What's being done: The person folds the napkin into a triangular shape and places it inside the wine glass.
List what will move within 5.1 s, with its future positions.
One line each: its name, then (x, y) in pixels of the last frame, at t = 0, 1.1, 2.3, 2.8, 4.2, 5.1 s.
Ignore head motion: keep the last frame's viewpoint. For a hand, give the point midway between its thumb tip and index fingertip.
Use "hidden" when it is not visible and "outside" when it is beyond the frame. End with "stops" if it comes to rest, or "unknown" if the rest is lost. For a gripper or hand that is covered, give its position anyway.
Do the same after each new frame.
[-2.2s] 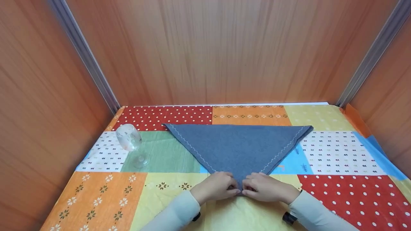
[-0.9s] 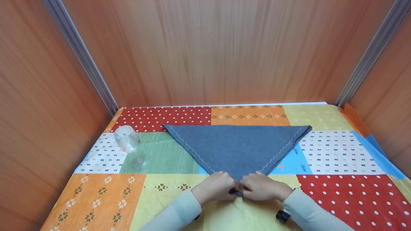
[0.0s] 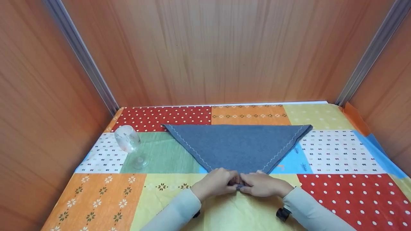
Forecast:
left hand: (235, 186) (234, 183) (231, 184) (231, 178) (227, 179) (228, 179)
right hand: (238, 188) (240, 183) (242, 186) (241, 180) (242, 176) (245, 180)

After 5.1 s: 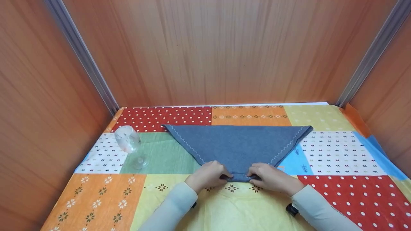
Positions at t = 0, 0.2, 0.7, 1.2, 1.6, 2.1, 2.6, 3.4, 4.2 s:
left hand: (228, 179) (227, 179) (227, 174) (226, 171) (224, 168) (223, 169) (224, 174) (226, 181) (224, 183)
right hand: (245, 181) (245, 179) (246, 174) (246, 171) (246, 169) (246, 169) (247, 174) (248, 180) (247, 184)

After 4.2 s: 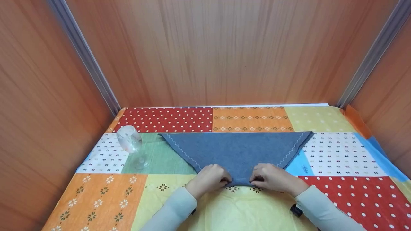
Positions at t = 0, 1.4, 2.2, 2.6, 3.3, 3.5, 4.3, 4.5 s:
left hand: (225, 183) (224, 174) (221, 173) (222, 173) (221, 173) (219, 175) (223, 175) (222, 174)
right hand: (248, 184) (249, 174) stops

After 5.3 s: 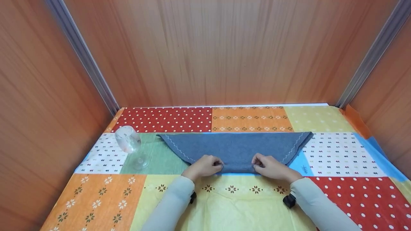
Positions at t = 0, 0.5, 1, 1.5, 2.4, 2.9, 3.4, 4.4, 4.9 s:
left hand: (220, 167) (218, 166) (219, 168) (218, 172) (218, 173) (217, 175) (216, 177) (219, 171) (218, 168)
right hand: (250, 166) (250, 166) (252, 167) (253, 172) (253, 174) (251, 173) (252, 178) (251, 172) (250, 169)

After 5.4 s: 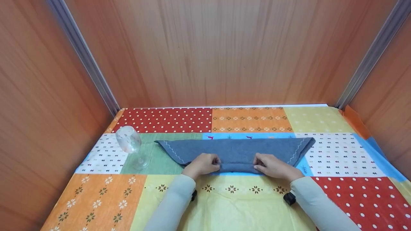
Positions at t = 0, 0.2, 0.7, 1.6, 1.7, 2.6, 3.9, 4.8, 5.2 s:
left hand: (217, 166) (216, 165) (216, 168) (213, 174) (214, 175) (217, 176) (213, 163) stops
right hand: (251, 167) (252, 167) (253, 169) (253, 172) (253, 172) (255, 174) (254, 164) stops

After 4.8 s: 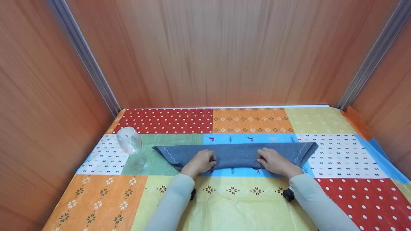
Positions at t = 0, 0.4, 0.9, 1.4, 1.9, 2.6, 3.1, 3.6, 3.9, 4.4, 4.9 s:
blue-gray cloth napkin: (237, 156) (237, 158) (237, 164) (237, 166) (237, 165) (237, 165) (237, 165) (237, 163) stops
left hand: (213, 163) (213, 166) (212, 172) (214, 173) (213, 174) (217, 177) (217, 173) (216, 167) (215, 165) stops
right hand: (255, 162) (255, 165) (256, 171) (256, 172) (256, 173) (258, 178) (258, 175) (257, 170) (257, 168) stops

